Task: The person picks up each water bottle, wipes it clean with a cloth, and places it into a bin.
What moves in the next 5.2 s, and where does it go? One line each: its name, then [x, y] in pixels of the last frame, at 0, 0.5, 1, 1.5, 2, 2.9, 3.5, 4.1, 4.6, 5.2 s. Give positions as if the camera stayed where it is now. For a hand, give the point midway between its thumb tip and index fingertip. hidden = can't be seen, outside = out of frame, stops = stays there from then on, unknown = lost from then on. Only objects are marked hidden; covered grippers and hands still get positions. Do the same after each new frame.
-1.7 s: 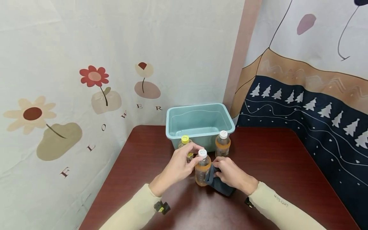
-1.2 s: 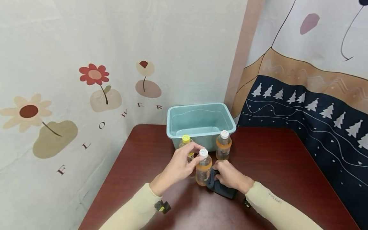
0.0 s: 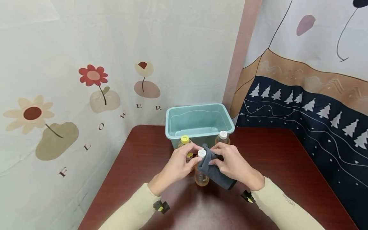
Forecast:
dark gray cloth: [216, 171] [218, 170] [220, 171] [214, 171] [217, 176] [217, 186] [216, 173] [213, 171] [216, 175] [217, 187]
right hand: [203, 158] [208, 159] [210, 160] [202, 159] [206, 164] [207, 173] [204, 160] [202, 159] [205, 164] [206, 172]

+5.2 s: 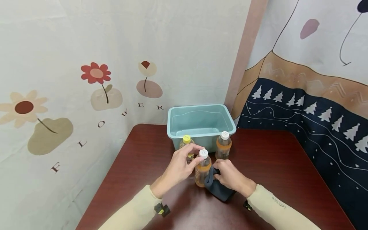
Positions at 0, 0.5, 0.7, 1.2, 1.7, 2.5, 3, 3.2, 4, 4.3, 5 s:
dark gray cloth: [218, 187] [218, 189] [218, 184] [217, 173] [213, 173] [218, 181] [217, 189] [217, 189] [219, 177] [216, 171] [224, 174]
right hand: [207, 173] [207, 174] [207, 170] [206, 160] [201, 160] [206, 169] [207, 179] [207, 180] [206, 163] [204, 159] [213, 162]

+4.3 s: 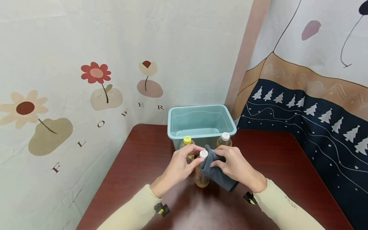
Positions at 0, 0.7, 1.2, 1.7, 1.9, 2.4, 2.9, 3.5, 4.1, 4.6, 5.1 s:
white-capped bottle with orange label: [201, 174] [202, 170] [204, 150] [196, 116] [189, 108] [179, 112] [179, 121] stops
dark gray cloth: [217, 172] [225, 176] [232, 178] [236, 182] [237, 183] [243, 180] [246, 179] [252, 177] [252, 173] stops
left hand: [200, 157] [198, 155] [192, 131] [173, 95] [168, 89] [169, 95] [173, 107] [173, 106] [187, 110] [215, 136] [223, 137]
right hand: [205, 160] [214, 164] [221, 167] [223, 171] [224, 172] [230, 170] [234, 170] [240, 167] [243, 161] stops

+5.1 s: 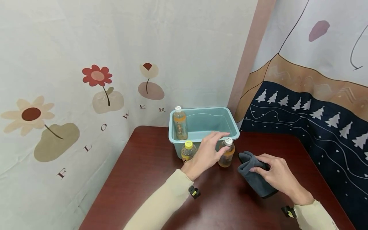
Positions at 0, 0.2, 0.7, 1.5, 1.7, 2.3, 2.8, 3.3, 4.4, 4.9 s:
white-capped bottle with orange label: [227, 154] [226, 154] [222, 161] [217, 172] stops
dark gray cloth: [255, 177] [256, 176] [252, 174] [232, 172] [227, 173] [233, 179] [232, 190] [232, 188] [231, 177] [232, 187]
left hand: [225, 141] [226, 141] [223, 146] [217, 157] [216, 158] stops
right hand: [246, 164] [247, 164] [243, 162] [224, 158] [218, 161] [220, 167] [217, 177] [217, 175] [218, 164] [217, 174]

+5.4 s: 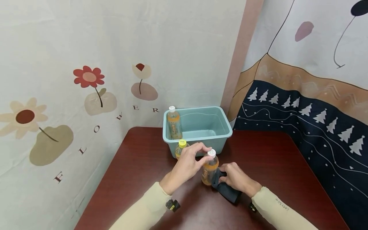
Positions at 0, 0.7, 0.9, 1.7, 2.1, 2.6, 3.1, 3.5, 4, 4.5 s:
dark gray cloth: [225, 188] [227, 178] [226, 173] [226, 175] [225, 182] [225, 188] [226, 186] [227, 179] [225, 172] [226, 172]
right hand: [211, 177] [212, 165] [212, 160] [213, 163] [213, 171] [211, 178] [212, 174] [213, 166] [212, 160] [213, 160]

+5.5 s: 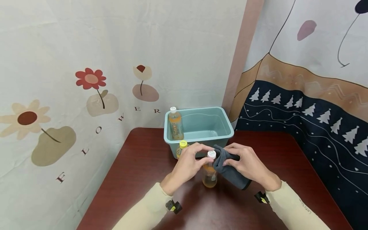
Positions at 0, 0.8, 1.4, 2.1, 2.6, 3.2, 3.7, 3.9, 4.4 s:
dark gray cloth: [229, 171] [228, 179] [227, 191] [226, 190] [229, 180] [226, 175] [227, 179] [227, 183] [226, 192]
right hand: [217, 159] [215, 168] [213, 179] [212, 177] [215, 167] [213, 163] [215, 167] [215, 171] [213, 183]

